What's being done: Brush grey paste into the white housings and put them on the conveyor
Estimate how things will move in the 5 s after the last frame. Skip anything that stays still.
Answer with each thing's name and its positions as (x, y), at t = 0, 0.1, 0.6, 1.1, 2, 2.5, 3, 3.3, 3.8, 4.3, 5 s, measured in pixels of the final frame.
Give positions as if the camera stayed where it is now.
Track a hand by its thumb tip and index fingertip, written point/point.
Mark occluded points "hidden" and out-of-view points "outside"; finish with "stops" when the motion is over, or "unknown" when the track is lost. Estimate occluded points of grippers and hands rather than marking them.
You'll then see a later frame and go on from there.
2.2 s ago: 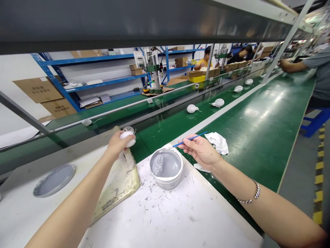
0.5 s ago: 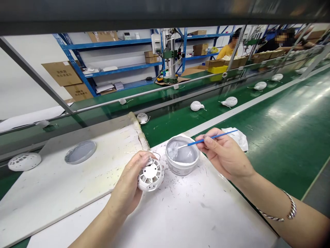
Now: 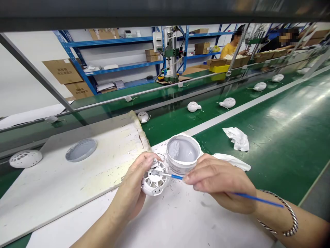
blue-handled brush: (217, 188) (223, 200) (229, 153) (217, 204) (211, 201) (213, 177) (214, 158) (239, 144) (213, 138) (204, 140) (206, 131)
white round housing: (155, 178) (154, 177) (158, 184) (174, 216) (167, 189) (70, 133) hidden hidden hidden hidden hidden
white round housing: (143, 117) (143, 117) (143, 117) (143, 117) (143, 117) (143, 117) (143, 117) (138, 117) (127, 117) (128, 147) (129, 149)
left hand: (154, 155)/(159, 162) (154, 155)/(159, 161) (158, 158)/(166, 168) (172, 176)/(190, 191) (180, 195)/(170, 178) (82, 135)/(78, 130) (76, 135)/(73, 131) (149, 115)/(148, 111) (137, 119)/(127, 111) (133, 151)/(129, 140) (140, 152)/(131, 136)
right hand: (199, 187)/(195, 193) (199, 195)/(194, 200) (223, 155)/(227, 152) (190, 207)/(183, 198) (209, 206)/(180, 193) unknown

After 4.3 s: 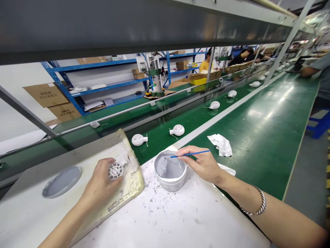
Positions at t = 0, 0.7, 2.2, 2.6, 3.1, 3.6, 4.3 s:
blue-handled brush: (187, 154) (187, 144) (181, 176) (190, 171) (203, 148) (193, 157) (186, 151)
white round housing: (116, 170) (114, 175) (145, 203) (143, 204) hidden hidden hidden
white round housing: (178, 130) (178, 130) (178, 130) (178, 130) (178, 130) (178, 130) (124, 146)
left hand: (121, 175)/(117, 162) (125, 177)/(116, 160) (146, 195)/(148, 181) (146, 203)/(145, 182) unknown
right hand: (180, 156)/(176, 158) (184, 143)/(185, 145) (175, 178)/(176, 177) (186, 174)/(186, 173) (190, 150)/(188, 149) (184, 159)/(179, 158) (180, 154)/(182, 153)

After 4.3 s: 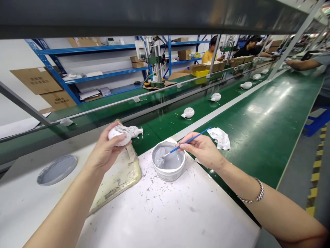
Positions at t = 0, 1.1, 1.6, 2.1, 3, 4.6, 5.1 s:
blue-handled brush: (186, 143) (188, 137) (180, 150) (200, 196) (193, 215) (207, 162) (192, 148)
white round housing: (120, 135) (134, 179) (136, 188) (138, 191) (158, 235) hidden hidden
left hand: (128, 135)/(121, 123) (141, 179)/(137, 160) (136, 162)/(140, 168) (136, 165)/(143, 171) outside/(171, 209) unknown
right hand: (179, 145)/(181, 144) (185, 135)/(187, 136) (183, 147)/(185, 147) (182, 194)/(179, 204) (176, 220)/(166, 219) (191, 152)/(180, 148) (181, 149)/(176, 149)

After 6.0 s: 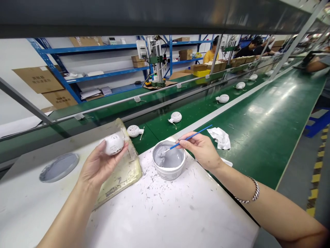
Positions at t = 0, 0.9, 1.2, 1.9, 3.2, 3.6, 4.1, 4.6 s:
blue-handled brush: (186, 140) (189, 136) (189, 137) (183, 161) (201, 138) (189, 146) (189, 144) (189, 138)
white round housing: (134, 131) (134, 131) (134, 131) (134, 131) (134, 131) (134, 126) (118, 123) (123, 149)
white round housing: (113, 144) (132, 178) (136, 181) (139, 188) hidden hidden hidden hidden
left hand: (109, 141)/(114, 138) (145, 175)/(139, 161) (139, 163)/(140, 163) (142, 169)/(147, 168) (107, 139)/(107, 134) (139, 134)/(140, 129) (124, 129)/(124, 120) (127, 154)/(119, 138)
right hand: (179, 141)/(180, 141) (185, 134)/(187, 136) (187, 134)/(188, 137) (177, 161)/(181, 161) (186, 140)/(186, 139) (180, 148)/(177, 148) (179, 147)/(180, 147) (184, 138)/(186, 138)

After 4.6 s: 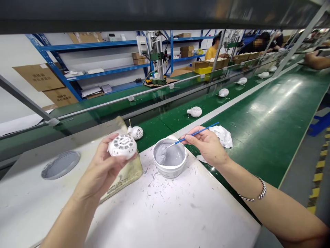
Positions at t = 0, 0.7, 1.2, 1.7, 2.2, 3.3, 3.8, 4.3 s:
blue-handled brush: (191, 136) (190, 136) (193, 135) (184, 162) (191, 165) (185, 193) (201, 174) (209, 143)
white round housing: (123, 147) (130, 174) (132, 179) (140, 187) (140, 186) (148, 196) (93, 162) hidden
left hand: (127, 152)/(119, 135) (133, 155)/(132, 157) (129, 156)/(135, 159) (139, 163)/(144, 167) (148, 182)/(143, 167) (159, 203)/(150, 180) (105, 161)/(94, 155) (116, 133)/(115, 127)
right hand: (185, 136)/(188, 136) (188, 133)/(190, 135) (190, 132)/(194, 135) (177, 164)/(184, 163) (179, 171)/(184, 170) (178, 193)/(163, 197) (189, 165)/(177, 166) (194, 140)/(190, 138)

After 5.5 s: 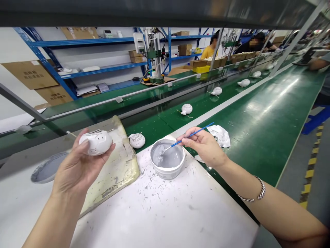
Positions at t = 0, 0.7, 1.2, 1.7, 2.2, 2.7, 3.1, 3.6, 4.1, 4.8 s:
blue-handled brush: (187, 138) (186, 136) (189, 134) (175, 149) (184, 161) (210, 156) (173, 193) (201, 154) (193, 142) (187, 138)
white round housing: (96, 143) (127, 164) (132, 179) (139, 188) (133, 186) (130, 186) (141, 201) hidden hidden hidden
white round housing: (137, 141) (137, 141) (137, 141) (137, 141) (137, 141) (137, 141) (137, 141) (137, 141) (137, 141) (122, 133)
left hand: (95, 138)/(88, 131) (139, 169)/(128, 147) (129, 158)/(135, 160) (136, 164)/(144, 166) (135, 175)/(138, 166) (137, 187)/(134, 166) (153, 207)/(146, 182) unknown
right hand: (182, 139)/(186, 136) (185, 134)/(187, 133) (189, 131)/(192, 134) (180, 143)/(186, 145) (176, 163)/(184, 161) (195, 160)/(202, 161) (175, 201)/(159, 206) (186, 152)/(174, 148) (183, 146)/(177, 147) (184, 136)/(185, 136)

